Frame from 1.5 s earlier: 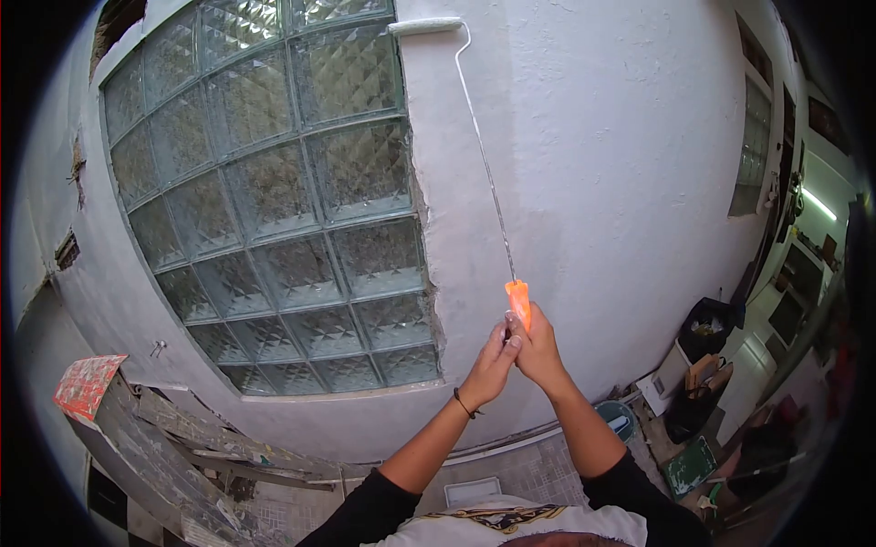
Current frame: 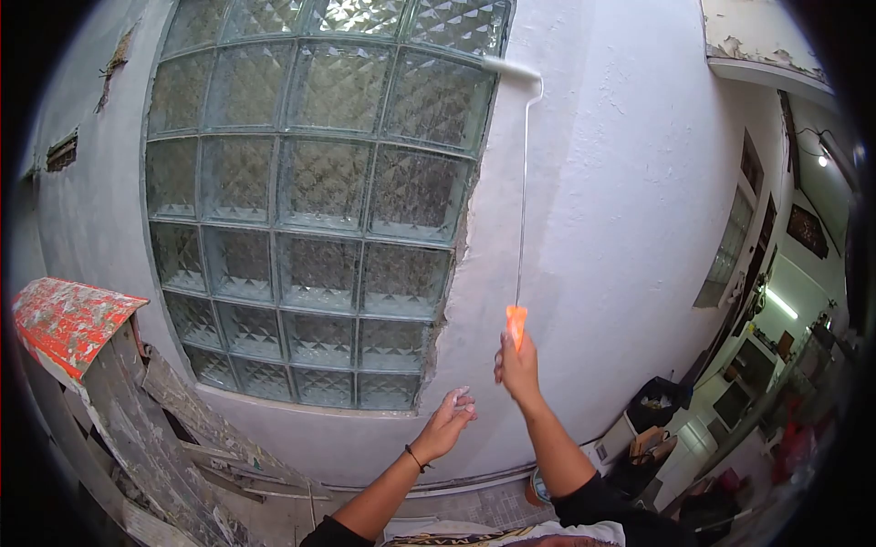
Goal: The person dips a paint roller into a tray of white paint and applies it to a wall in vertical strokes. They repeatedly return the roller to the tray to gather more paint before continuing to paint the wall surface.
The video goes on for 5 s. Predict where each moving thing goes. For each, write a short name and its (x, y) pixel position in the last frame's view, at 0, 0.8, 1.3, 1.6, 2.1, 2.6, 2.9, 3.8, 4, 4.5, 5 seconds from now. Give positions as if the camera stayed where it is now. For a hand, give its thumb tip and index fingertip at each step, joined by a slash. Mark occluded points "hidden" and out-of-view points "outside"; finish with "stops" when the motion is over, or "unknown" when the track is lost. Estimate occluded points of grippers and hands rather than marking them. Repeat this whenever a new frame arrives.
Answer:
long paint roller with orange handle: (524, 205) (495, 283) (465, 381) (481, 324) (453, 429) (485, 373) (512, 317) (551, 226) (563, 197) (554, 205) (571, 165)
left hand: (468, 407)/(467, 390) (470, 383)/(465, 368) (469, 436)/(473, 436) (477, 384)/(481, 385) (464, 476)/(463, 482) (504, 437)/(501, 445) (531, 379)/(529, 388) (549, 312)/(550, 316) (554, 310)/(552, 297) (544, 324)/(543, 311) (536, 348)/(533, 337)
right hand: (507, 330)/(503, 340) (474, 403)/(473, 407) (455, 493)/(455, 495) (458, 445)/(455, 443) (458, 525)/(459, 527) (489, 494)/(487, 492) (520, 453)/(517, 453) (545, 359)/(539, 361) (557, 321)/(549, 324) (552, 327)/(538, 327) (569, 287)/(560, 297)

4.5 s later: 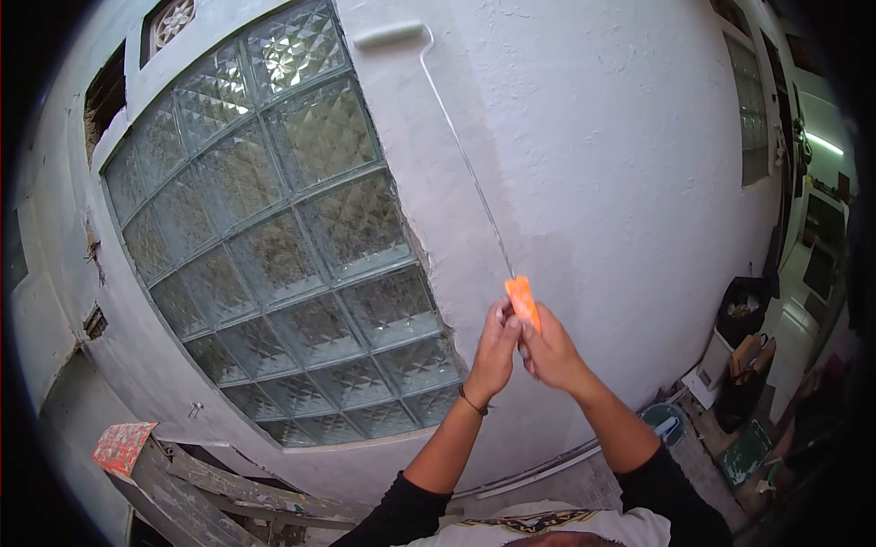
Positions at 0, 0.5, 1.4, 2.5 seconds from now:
long paint roller with orange handle: (472, 174) (459, 120) outside outside
left hand: (515, 317)/(518, 297) (515, 348)/(523, 328) (394, 389)/(393, 363) (416, 427)/(418, 402)
right hand: (524, 319)/(515, 321) (525, 265)/(524, 279) outside/(386, 4) outside/(406, 5)

